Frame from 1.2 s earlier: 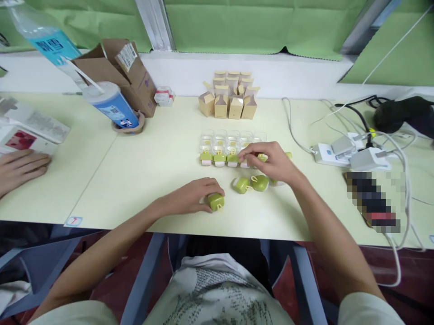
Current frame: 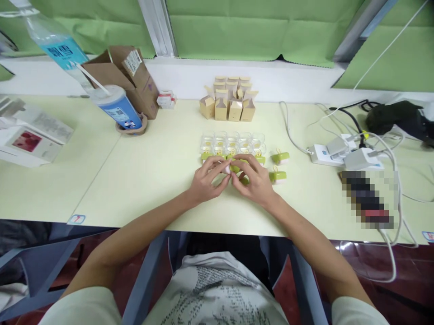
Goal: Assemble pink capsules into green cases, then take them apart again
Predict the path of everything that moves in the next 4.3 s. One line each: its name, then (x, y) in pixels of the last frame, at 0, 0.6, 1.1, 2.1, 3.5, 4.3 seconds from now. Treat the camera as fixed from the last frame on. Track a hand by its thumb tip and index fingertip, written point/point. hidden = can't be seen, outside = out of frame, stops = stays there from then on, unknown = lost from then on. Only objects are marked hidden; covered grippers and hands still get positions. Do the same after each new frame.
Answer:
green case: (233, 168) (231, 168) (233, 169) (236, 160) (293, 194) (293, 194)
green case: (244, 180) (244, 180) (244, 180) (244, 180) (242, 190) (245, 202)
left hand: (228, 175)/(234, 162) (225, 174)/(233, 166) (227, 175)/(234, 169) (226, 170)/(225, 161) (216, 191)/(225, 180) (245, 208)/(242, 196)
right hand: (234, 173)/(229, 165) (234, 175)/(227, 170) (234, 176)/(229, 172) (244, 164)/(237, 155) (239, 193)/(235, 180) (242, 199)/(237, 185)

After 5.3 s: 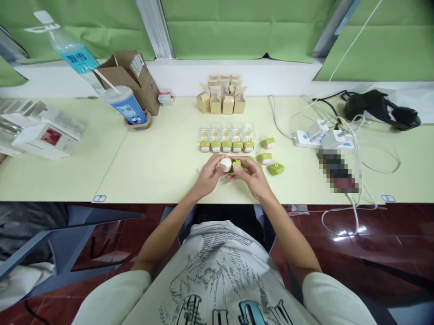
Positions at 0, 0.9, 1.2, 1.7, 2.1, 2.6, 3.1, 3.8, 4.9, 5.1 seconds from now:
green case: (236, 166) (258, 169) stops
green case: (247, 163) (247, 163) (247, 163) (247, 163) (247, 163) (247, 163) (244, 163) (226, 162) (205, 148) (206, 150)
pink capsule: (200, 170) (202, 170) (203, 170) (206, 172) stops
pink capsule: (226, 164) (213, 169) (211, 171) (216, 172) stops
pale pink capsule: hidden hidden hidden hidden hidden hidden hidden (232, 161) (232, 162) (230, 170)
left hand: (228, 165)/(231, 160) (213, 172)/(216, 164) (205, 175)/(209, 167) (208, 177)/(212, 171) (207, 174)/(213, 170) (208, 176)/(214, 176) (213, 181)/(220, 166) (229, 171)/(233, 157) (210, 158)/(209, 142) (210, 158)/(209, 143)
right hand: (234, 167)/(231, 158) (259, 170)/(254, 162) (217, 178)/(211, 165) (215, 176)/(212, 168) (216, 176)/(211, 168) (215, 176)/(212, 168) (243, 165)/(239, 156) (231, 169)/(232, 158) (232, 167)/(231, 161) (230, 174)/(226, 166)

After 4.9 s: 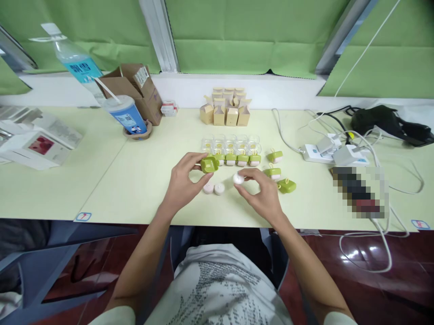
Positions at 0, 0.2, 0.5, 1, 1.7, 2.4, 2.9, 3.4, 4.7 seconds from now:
green case: (210, 164) (211, 166) (212, 167) (216, 170) (247, 184) (266, 183) stops
green case: (273, 172) (273, 172) (273, 172) (273, 172) (273, 172) (276, 170) (241, 185) (228, 182) (209, 161)
pale pink capsule: (238, 179) (235, 187) (229, 188) stops
pink capsule: (275, 177) (275, 177) (275, 177) (275, 177) hidden hidden (246, 187) (233, 183) (247, 182)
left hand: (214, 173)/(213, 155) (213, 173)/(213, 156) (215, 174)/(215, 158) (218, 177)/(219, 160) (225, 198)/(230, 183) (228, 195)/(233, 187) (241, 192)/(247, 178) (226, 186)/(233, 176) (205, 164)/(205, 156)
right hand: (238, 184)/(238, 177) (236, 191)/(231, 182) (230, 193)/(225, 186) (231, 191)/(228, 177) (247, 188)/(244, 182) (272, 167)/(274, 158) (247, 175)/(245, 172) (233, 188)/(227, 178) (247, 179)/(246, 178)

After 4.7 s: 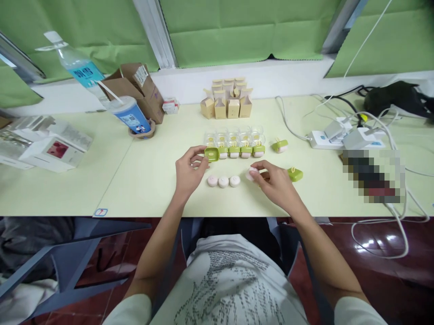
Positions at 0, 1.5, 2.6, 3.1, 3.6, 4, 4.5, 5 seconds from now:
green case: (212, 154) (221, 158) (224, 161) (228, 165) (233, 162) (244, 167) (256, 163) (256, 175)
pink capsule: (252, 173) hidden (243, 179) stops
left hand: (208, 158)/(207, 149) (216, 162)/(215, 153) (219, 163)/(219, 155) (223, 167)/(224, 158) (227, 167)/(226, 158) (236, 172)/(235, 163) (241, 188)/(241, 163) (238, 187)/(241, 175)
right hand: (251, 170)/(250, 170) (238, 183)/(233, 178) (239, 187)/(234, 174) (235, 184)/(232, 178) (240, 177)/(239, 164) (243, 174)/(237, 161) (251, 168)/(249, 156) (275, 154)/(274, 147)

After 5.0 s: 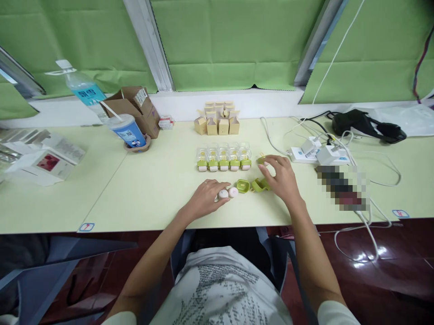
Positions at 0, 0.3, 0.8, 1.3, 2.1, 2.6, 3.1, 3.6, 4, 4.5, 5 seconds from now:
green case: (262, 160) (265, 160) (266, 160) (283, 151) (222, 182) (220, 181) (220, 179) (223, 180) stops
pink capsule: (203, 192) (203, 192) (203, 192) (203, 192) hidden hidden hidden hidden (203, 193) (201, 201) (203, 203)
pink capsule: (233, 191) (233, 191) (233, 191) (234, 196) hidden hidden (234, 196) (234, 196) (234, 196) (232, 204) hidden
pink capsule: hidden hidden hidden hidden (230, 185) (226, 186) (254, 181) (253, 186) (245, 196) (243, 203) hidden
left hand: (228, 198)/(230, 187) (229, 198)/(232, 187) (232, 198)/(236, 189) (235, 201)/(237, 191) (223, 185)/(228, 178) (219, 185)/(226, 179) (220, 185)/(219, 179) (222, 185)/(221, 177) (210, 200)/(211, 190) (207, 211)/(214, 199) (210, 207)/(214, 197)
right hand: (259, 167)/(258, 161) (260, 168)/(260, 159) (261, 166)/(260, 160) (283, 157)/(281, 147) (229, 190)/(224, 177) (227, 189)/(223, 180) (252, 184)/(250, 181) (257, 190)/(250, 188) (250, 196)/(244, 196) (246, 212)/(233, 202) (227, 204)/(224, 193)

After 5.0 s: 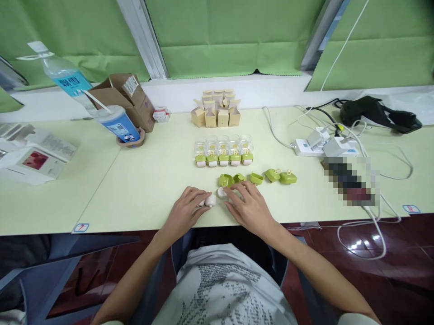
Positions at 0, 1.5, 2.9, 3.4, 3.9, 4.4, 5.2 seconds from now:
green case: (239, 179) (239, 179) (239, 179) (253, 180) hidden hidden hidden
green case: (225, 181) (225, 181) (225, 181) (245, 178) hidden hidden hidden
left hand: (208, 206)/(213, 195) (211, 209)/(213, 194) (215, 193)/(219, 183) (248, 183)/(251, 176) (278, 194)/(283, 183) outside/(288, 308) (211, 167)/(211, 156)
right hand: (227, 202)/(223, 191) (233, 209)/(232, 197) (260, 193)/(257, 181) (257, 191)/(263, 167) (275, 179)/(278, 162) (253, 164)/(248, 156) (248, 169)/(240, 154)

